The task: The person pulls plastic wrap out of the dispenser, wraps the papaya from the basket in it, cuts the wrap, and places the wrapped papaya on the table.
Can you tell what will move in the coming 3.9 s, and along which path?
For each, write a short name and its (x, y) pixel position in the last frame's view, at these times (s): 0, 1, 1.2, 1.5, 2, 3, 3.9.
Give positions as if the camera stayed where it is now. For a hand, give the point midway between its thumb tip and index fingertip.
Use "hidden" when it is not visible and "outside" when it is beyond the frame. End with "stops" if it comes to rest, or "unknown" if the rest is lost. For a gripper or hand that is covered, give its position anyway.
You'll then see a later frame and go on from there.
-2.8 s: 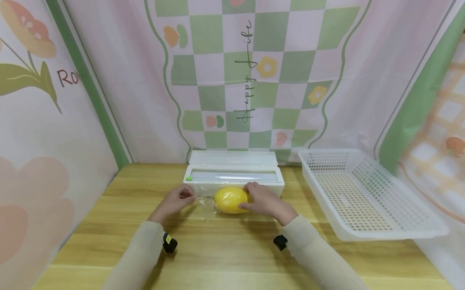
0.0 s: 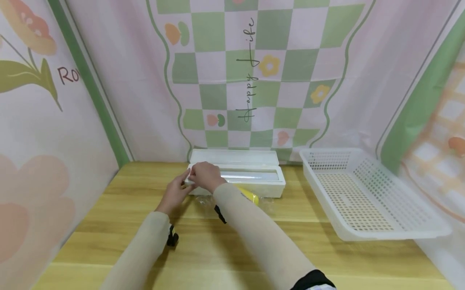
right hand: (200, 179) (209, 178) (211, 179) (215, 178) (227, 179) (250, 180) (278, 181)

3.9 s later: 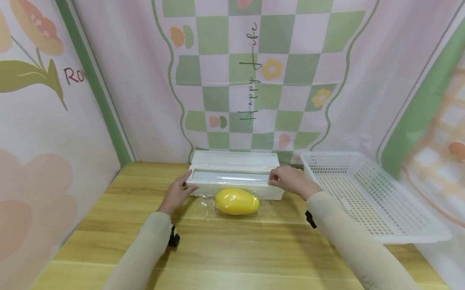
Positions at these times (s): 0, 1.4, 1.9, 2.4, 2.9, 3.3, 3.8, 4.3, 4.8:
yellow papaya: (237, 201) (237, 201) (237, 201) (237, 199) (237, 200) (240, 201) (240, 210) (238, 221) (238, 214)
clear plastic wrap sheet: (233, 201) (233, 201) (237, 202) (236, 200) (237, 201) (238, 201) (238, 210) (236, 222) (237, 216)
left hand: (204, 177) (228, 188) (237, 203) (238, 201) (239, 203) (238, 200) (234, 207) (228, 215) (233, 200)
right hand: (279, 183) (264, 187) (254, 204) (252, 202) (253, 201) (255, 202) (263, 210) (258, 212) (251, 198)

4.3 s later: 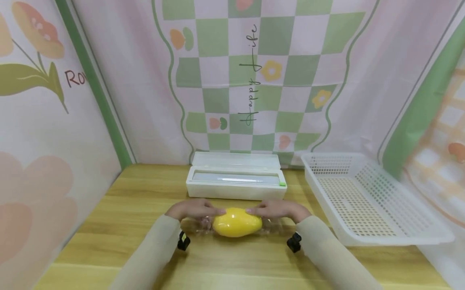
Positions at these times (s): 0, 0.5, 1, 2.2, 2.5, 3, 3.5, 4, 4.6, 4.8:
yellow papaya: (237, 222) (237, 216) (237, 213) (238, 223) stops
left hand: (229, 217) (234, 202) (233, 195) (237, 226) (240, 246) (246, 235) (247, 229) stops
right hand: (259, 213) (251, 199) (249, 205) (252, 212) (253, 210) (254, 210) (255, 210) (260, 251) (259, 232) (257, 229)

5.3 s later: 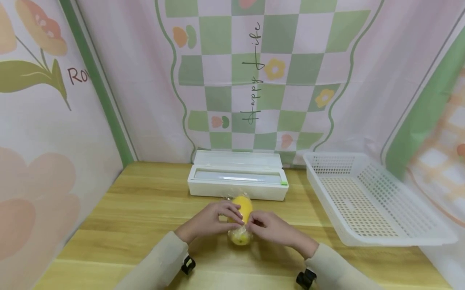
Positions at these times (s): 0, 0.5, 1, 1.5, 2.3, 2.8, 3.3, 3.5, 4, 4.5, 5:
left hand: (251, 225) (244, 223) (242, 226) (242, 225) (242, 225) (242, 207) (249, 208) (250, 208) (251, 202) (255, 203) (256, 201)
right hand: (257, 228) (250, 222) (248, 215) (247, 216) (252, 205) (255, 209) (251, 211) stops

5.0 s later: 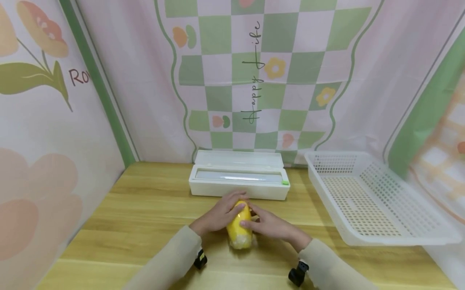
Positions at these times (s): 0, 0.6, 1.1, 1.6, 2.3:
yellow papaya: (239, 223) (240, 222) (244, 216) stops
clear plastic wrap sheet: (239, 223) (240, 222) (244, 216) stops
left hand: (257, 201) (254, 215) (255, 208) (251, 205) (250, 214)
right hand: (251, 210) (248, 211) (261, 212) (267, 201) (266, 202)

